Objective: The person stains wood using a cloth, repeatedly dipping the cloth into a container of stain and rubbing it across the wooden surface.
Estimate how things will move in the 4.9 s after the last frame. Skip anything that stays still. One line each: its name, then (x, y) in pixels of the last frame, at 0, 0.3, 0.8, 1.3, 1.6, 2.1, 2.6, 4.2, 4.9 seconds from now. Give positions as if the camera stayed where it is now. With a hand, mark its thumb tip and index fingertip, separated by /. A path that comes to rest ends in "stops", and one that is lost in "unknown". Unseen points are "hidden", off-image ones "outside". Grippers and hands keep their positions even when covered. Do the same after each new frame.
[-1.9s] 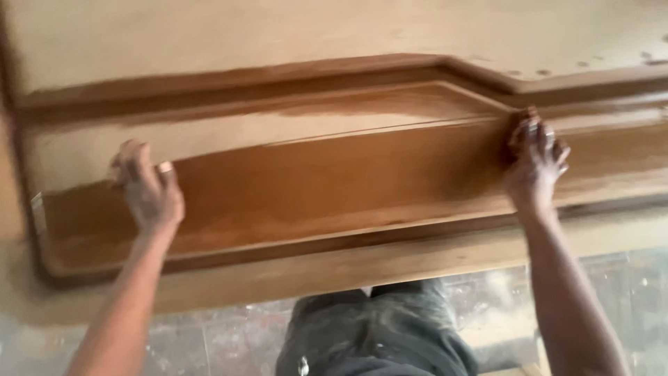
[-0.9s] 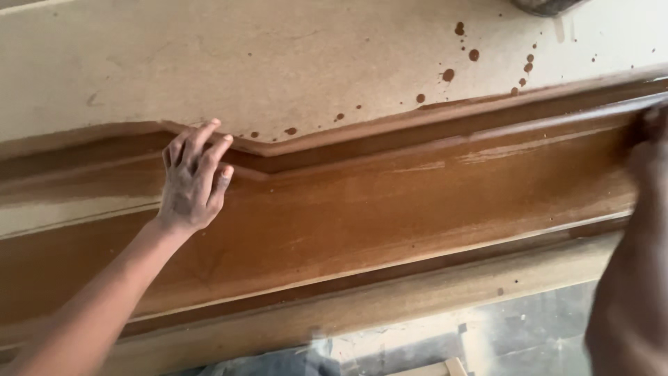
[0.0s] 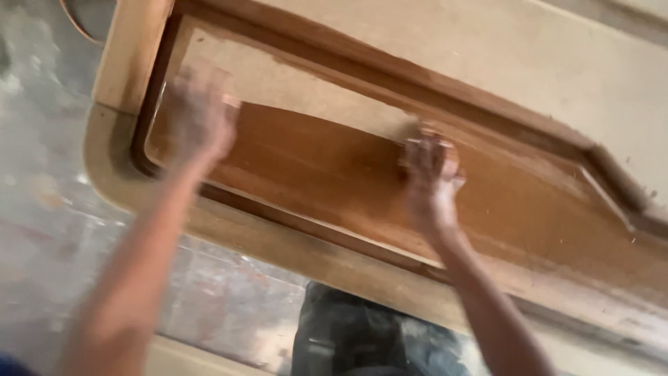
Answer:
stain-soaked brown cloth: (431, 149) (256, 80) (320, 92) (630, 246) (427, 134) (197, 105) (347, 215) hidden (411, 218)
left hand: (227, 102)/(220, 73) (131, 55)/(111, 22) (144, 68)/(122, 36) (159, 67)/(146, 36) (148, 63)/(136, 33) (96, 51)/(108, 32) (111, 47)/(98, 18) (658, 336)/outside (302, 195)/(295, 169)
right hand: (421, 183)/(411, 138) (246, 118)/(230, 72) (320, 121)/(308, 83) (600, 258)/(646, 233) (420, 143)/(431, 119) (203, 136)/(171, 101) (347, 249)/(328, 212) unknown

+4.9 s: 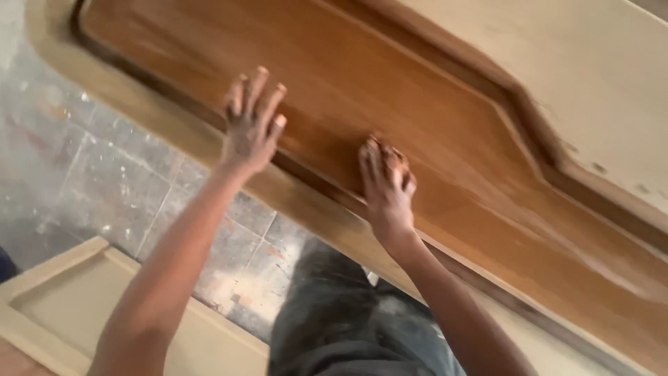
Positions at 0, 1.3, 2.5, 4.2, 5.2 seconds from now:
stain-soaked brown cloth: (388, 160) (441, 168) hidden (344, 48) (333, 24)
left hand: (283, 114)/(281, 84) (151, 32)/(121, 10) (582, 211)/(589, 191) outside outside
right hand: (378, 192)/(367, 151) (424, 199)/(430, 157) outside (330, 67)/(332, 33) (348, 68)/(311, 11)

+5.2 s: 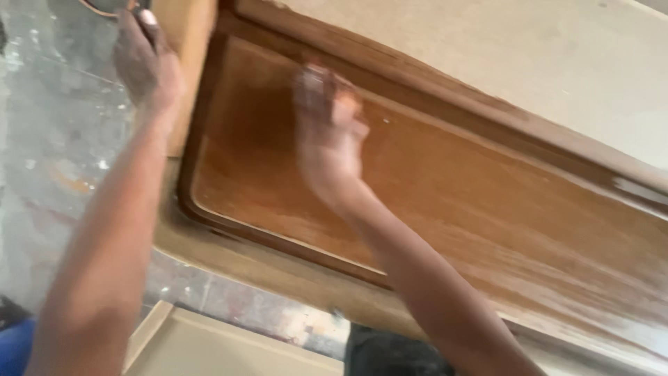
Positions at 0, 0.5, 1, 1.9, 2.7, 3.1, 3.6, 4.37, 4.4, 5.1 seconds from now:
stain-soaked brown cloth: (334, 94) (326, 186) (515, 216) (571, 247) outside (638, 269) (640, 287) outside outside outside
right hand: (360, 132)/(308, 87) (325, 232)/(304, 197) (491, 247)/(491, 204) (546, 272)/(561, 236) outside (622, 290)/(640, 264) (608, 316)/(632, 283) outside outside outside

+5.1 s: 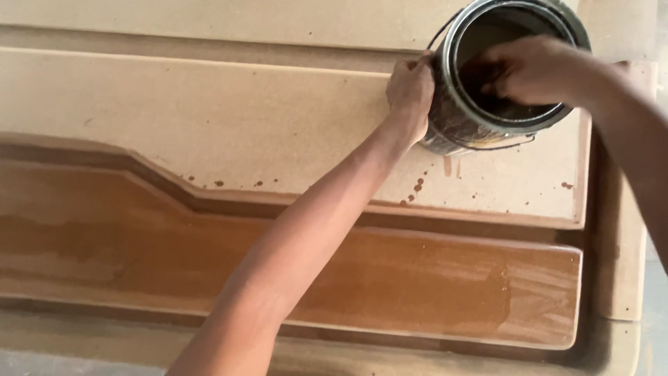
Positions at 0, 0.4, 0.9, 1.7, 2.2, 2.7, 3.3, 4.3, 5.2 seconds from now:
stain-soaked brown cloth: (486, 75) (529, 74) (528, 91) (560, 98) (525, 117) (508, 165) (589, 225) (617, 121) (456, 131)
metal stain can: (501, 78) (510, 92) (524, 104) (508, 113) (475, 130) (508, 160) (499, 218) (524, 228) (520, 301)
left hand: (429, 55)/(420, 62) (442, 75)/(445, 79) (483, 137)/(460, 95) (479, 133)/(481, 120) (456, 182)/(438, 149) (506, 202)/(490, 179) (504, 273)/(490, 258) (535, 300)/(517, 290) (365, 170)/(361, 152)
right hand: (496, 88)/(484, 58) (532, 91)/(538, 67) (529, 106)/(536, 72) (597, 94)/(608, 81) (552, 106)/(553, 90) (515, 167)/(486, 151) (629, 213)/(602, 201) (662, 122)/(629, 100) (492, 140)/(457, 131)

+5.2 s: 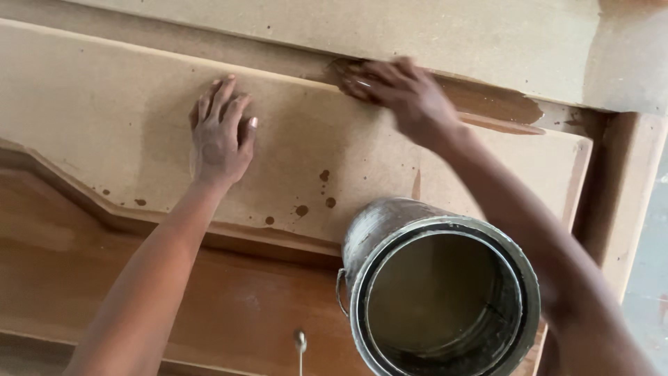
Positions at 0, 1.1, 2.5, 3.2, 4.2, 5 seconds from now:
stain-soaked brown cloth: (360, 79) (414, 83) (288, 50) outside outside outside
left hand: (253, 121)/(247, 99) (249, 102)/(244, 82) outside outside outside outside
right hand: (400, 93)/(362, 80) (443, 108)/(411, 90) (287, 55)/(279, 47) outside outside outside

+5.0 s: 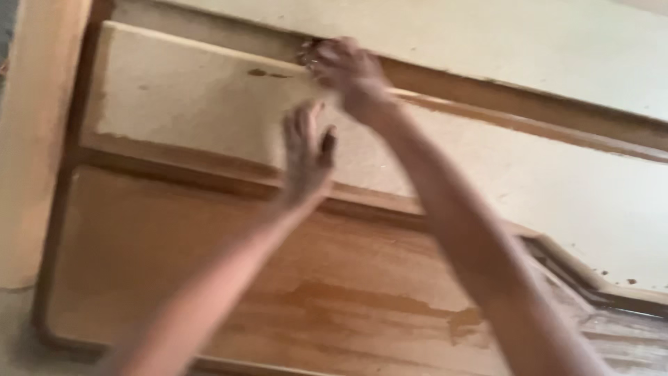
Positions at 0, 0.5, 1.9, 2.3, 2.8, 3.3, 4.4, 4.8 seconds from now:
stain-soaked brown cloth: (319, 56) (530, 113) outside outside outside (634, 125) (293, 38) (235, 34)
left hand: (329, 129)/(315, 103) (241, 83)/(228, 65) (463, 207)/(441, 157) (466, 207)/(440, 159) (474, 211)/(447, 161) (457, 227)/(468, 185) (184, 82)/(163, 55) (155, 74)/(142, 68)
right hand: (341, 73)/(332, 46) (541, 117)/(526, 101) outside outside outside outside (290, 31)/(289, 29) (272, 57)/(242, 36)

